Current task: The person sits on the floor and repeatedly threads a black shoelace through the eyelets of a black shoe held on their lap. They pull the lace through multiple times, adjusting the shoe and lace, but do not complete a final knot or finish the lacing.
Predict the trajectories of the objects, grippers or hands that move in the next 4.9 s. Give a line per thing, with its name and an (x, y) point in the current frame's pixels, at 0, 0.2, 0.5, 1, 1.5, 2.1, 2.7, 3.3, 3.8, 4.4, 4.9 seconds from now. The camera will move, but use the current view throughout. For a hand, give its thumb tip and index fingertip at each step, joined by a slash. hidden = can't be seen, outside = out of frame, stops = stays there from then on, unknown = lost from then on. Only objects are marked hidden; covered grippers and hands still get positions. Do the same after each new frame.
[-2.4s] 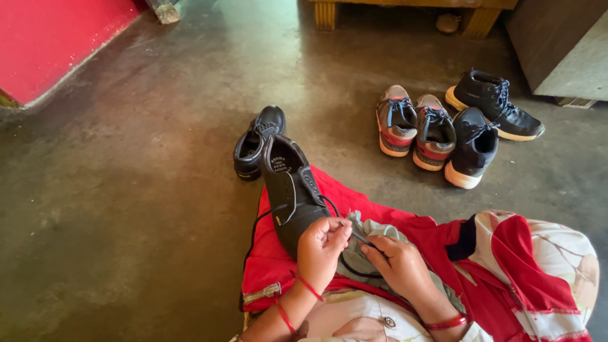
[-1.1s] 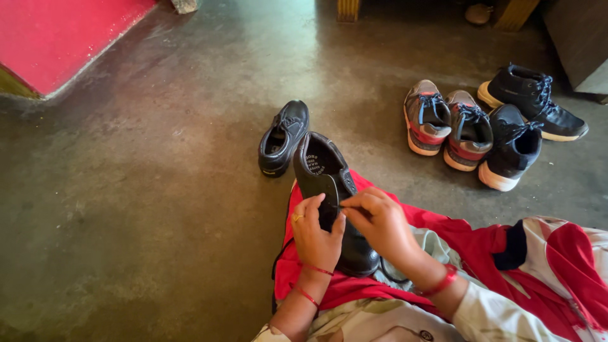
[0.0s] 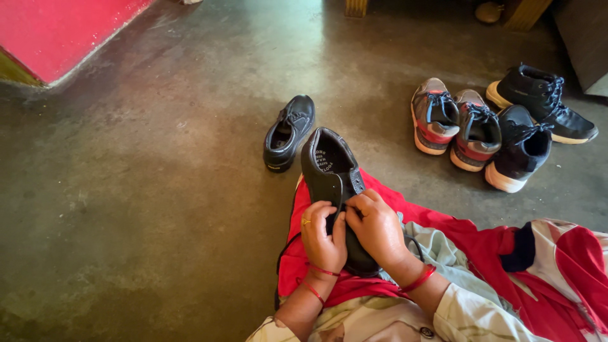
black shoelace: (342, 208) (341, 208) (341, 210) (340, 206) (360, 209) (327, 198) (328, 203) (365, 212) (315, 200) (363, 212) (308, 199)
left hand: (341, 214)/(332, 208) (341, 214)/(332, 208) (342, 215)/(333, 209) (335, 205)/(331, 204) (316, 200)/(317, 200) (290, 195)/(281, 187) (304, 201)/(305, 198) (335, 204)/(333, 193) (286, 201)/(284, 197) (330, 205)/(328, 199) (270, 198)/(268, 195)
right hand: (347, 210)/(349, 203) (347, 210)/(347, 204) (347, 210)/(346, 202) (347, 213)/(346, 204) (364, 285)/(348, 266) (364, 283)/(351, 262) (366, 287)/(353, 259) stops

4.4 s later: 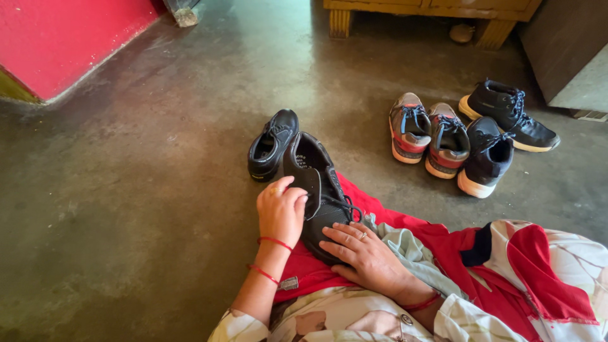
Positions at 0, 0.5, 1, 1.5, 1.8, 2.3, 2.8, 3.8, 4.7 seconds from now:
black leather shoe: (319, 196) (317, 195) (325, 197) (335, 192) (332, 195) (328, 197) (324, 197) stops
black shoelace: (334, 202) (286, 192) (337, 207) (341, 219) (342, 217) (335, 211) (301, 201) (286, 203) (299, 208)
left hand: (305, 197)/(303, 191) (250, 191)/(249, 188) (315, 198)/(311, 192) (320, 208)/(316, 199) (319, 209)/(314, 199) (311, 204)/(307, 201) (277, 200)/(274, 199) (239, 208)/(238, 204) (277, 210)/(272, 199)

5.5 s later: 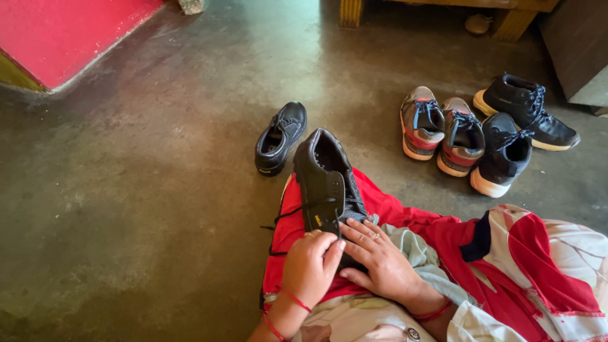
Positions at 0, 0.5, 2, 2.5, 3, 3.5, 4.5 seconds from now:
black leather shoe: (330, 195) (327, 193) (322, 196) (326, 200) (326, 200) (338, 200) (341, 203)
black shoelace: (309, 206) (306, 202) (312, 216) (318, 226) (321, 203) (282, 222) (288, 224)
left hand: (341, 242)/(336, 242) (361, 264)/(353, 262) (306, 225)/(308, 221) (313, 236)/(311, 229) (310, 215)/(315, 205) (338, 198)/(338, 193) (352, 197)/(350, 197)
right hand: (345, 273)/(341, 239) (356, 262)/(347, 240) (340, 239)/(334, 214) (338, 233)/(343, 225) (362, 220)/(366, 207) (350, 217)/(349, 202) (356, 221)/(362, 208)

